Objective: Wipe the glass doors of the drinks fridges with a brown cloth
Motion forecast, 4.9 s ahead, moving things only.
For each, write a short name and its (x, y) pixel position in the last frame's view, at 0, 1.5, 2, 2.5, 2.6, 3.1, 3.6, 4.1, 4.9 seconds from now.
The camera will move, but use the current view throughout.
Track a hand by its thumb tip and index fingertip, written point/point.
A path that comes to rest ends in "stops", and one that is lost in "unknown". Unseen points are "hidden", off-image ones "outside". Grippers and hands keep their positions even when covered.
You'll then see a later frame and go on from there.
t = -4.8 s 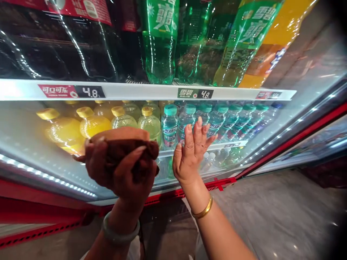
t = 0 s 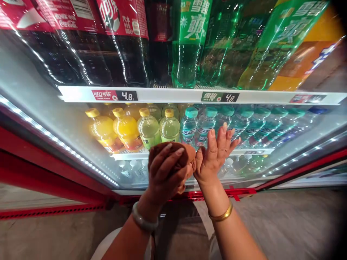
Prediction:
brown cloth: (173, 157) hidden (172, 157) (151, 149) (146, 147) (143, 144) (124, 168) (126, 176) (151, 176)
right hand: (201, 150)/(212, 131) (200, 150)/(211, 132) (201, 150)/(211, 131) (197, 154)/(212, 131) (183, 168)/(197, 138) (159, 168)/(149, 158) (132, 170)/(120, 160) (134, 173)/(123, 171) (159, 177)/(149, 174)

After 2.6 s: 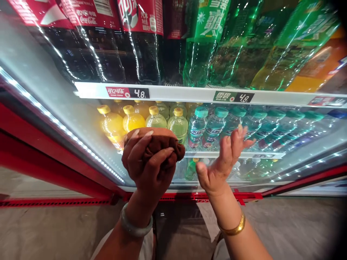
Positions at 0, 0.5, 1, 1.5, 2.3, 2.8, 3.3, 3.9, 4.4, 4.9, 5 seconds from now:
brown cloth: (157, 144) (155, 142) (135, 165) (136, 172) (159, 174) (183, 174) (202, 174) (241, 165) (252, 165) (254, 166) (248, 169)
left hand: (171, 155)/(172, 151) (165, 170)/(163, 144) (113, 164)/(92, 140) (116, 167)/(103, 148) (149, 173)/(143, 156) (169, 171)/(167, 155) (185, 170)/(183, 154) (207, 172)/(213, 160) (220, 173)/(225, 159) (231, 175)/(232, 158) (232, 175)/(234, 159)
right hand: (194, 168)/(211, 138) (169, 167)/(162, 155) (142, 167)/(132, 157) (143, 170)/(133, 168) (166, 176)/(157, 172) (190, 174)/(182, 169) (210, 175)/(205, 168) (243, 173)/(248, 161) (254, 173)/(261, 162) (259, 171)/(263, 161) (256, 173)/(258, 163)

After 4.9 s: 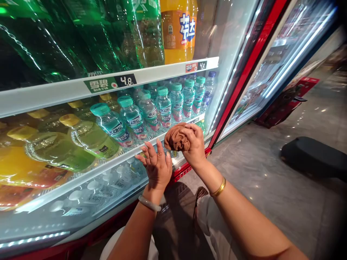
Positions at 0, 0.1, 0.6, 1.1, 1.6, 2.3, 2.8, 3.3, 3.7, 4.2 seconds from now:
brown cloth: (177, 138) (176, 142) (179, 142) (182, 138) (191, 137) (190, 132) (184, 137) (180, 140) (186, 133) (184, 134)
left hand: (167, 155)/(157, 142) (167, 154)/(158, 142) (173, 155)/(166, 140) (171, 154)/(161, 139) (171, 153)/(161, 138) (171, 153)/(160, 138) (174, 154)/(164, 139) (174, 153)/(162, 138) (173, 154)/(162, 139) (173, 155)/(167, 142)
right hand: (183, 140)/(180, 131) (183, 142)/(179, 134) (184, 142)/(180, 135) (183, 142)/(189, 132) (194, 141)/(195, 130) (192, 137)/(196, 127) (188, 143)/(191, 135) (185, 144)/(187, 136) (187, 139)/(191, 131) (188, 139)/(190, 130)

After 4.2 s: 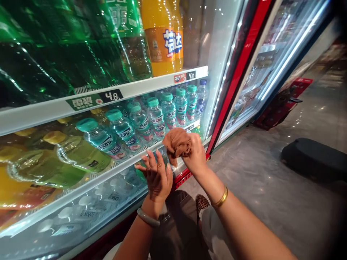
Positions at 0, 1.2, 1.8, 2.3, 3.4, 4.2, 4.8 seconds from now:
brown cloth: (177, 144) (179, 145) (175, 143) (163, 145) outside hidden hidden
left hand: (166, 167)/(157, 155) (158, 169)/(149, 157) (153, 171)/(147, 159) (145, 166)/(141, 149) unknown
right hand: (182, 149)/(183, 139) (181, 146)/(182, 138) (178, 143)/(180, 135) (170, 148)/(170, 137) (18, 85)/outside unknown

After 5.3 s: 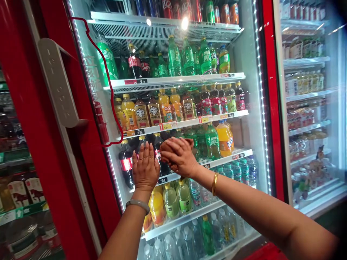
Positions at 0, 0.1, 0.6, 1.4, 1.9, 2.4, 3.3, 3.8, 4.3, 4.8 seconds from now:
brown cloth: (173, 151) (169, 149) (165, 149) (183, 139) (186, 133) (193, 122) (207, 113) (209, 124) (218, 124) (216, 121)
left hand: (155, 159)/(151, 145) (155, 159)/(151, 145) (155, 160)/(150, 145) (154, 160)/(150, 145) (155, 159)/(151, 144) (176, 136)/(169, 121) (190, 136)/(188, 120) stops
right hand: (167, 159)/(160, 150) (164, 163)/(155, 155) (161, 161)/(153, 152) (177, 148)/(172, 138) (182, 142)/(176, 131) (190, 132)/(184, 121) (204, 122)/(201, 110) (206, 135)/(202, 127) (212, 127)/(212, 117) (208, 126)/(209, 114)

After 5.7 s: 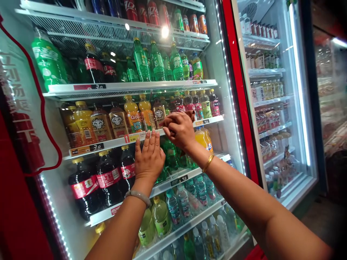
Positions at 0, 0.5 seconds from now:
right hand: (164, 131)/(167, 132) (171, 121)/(172, 122)

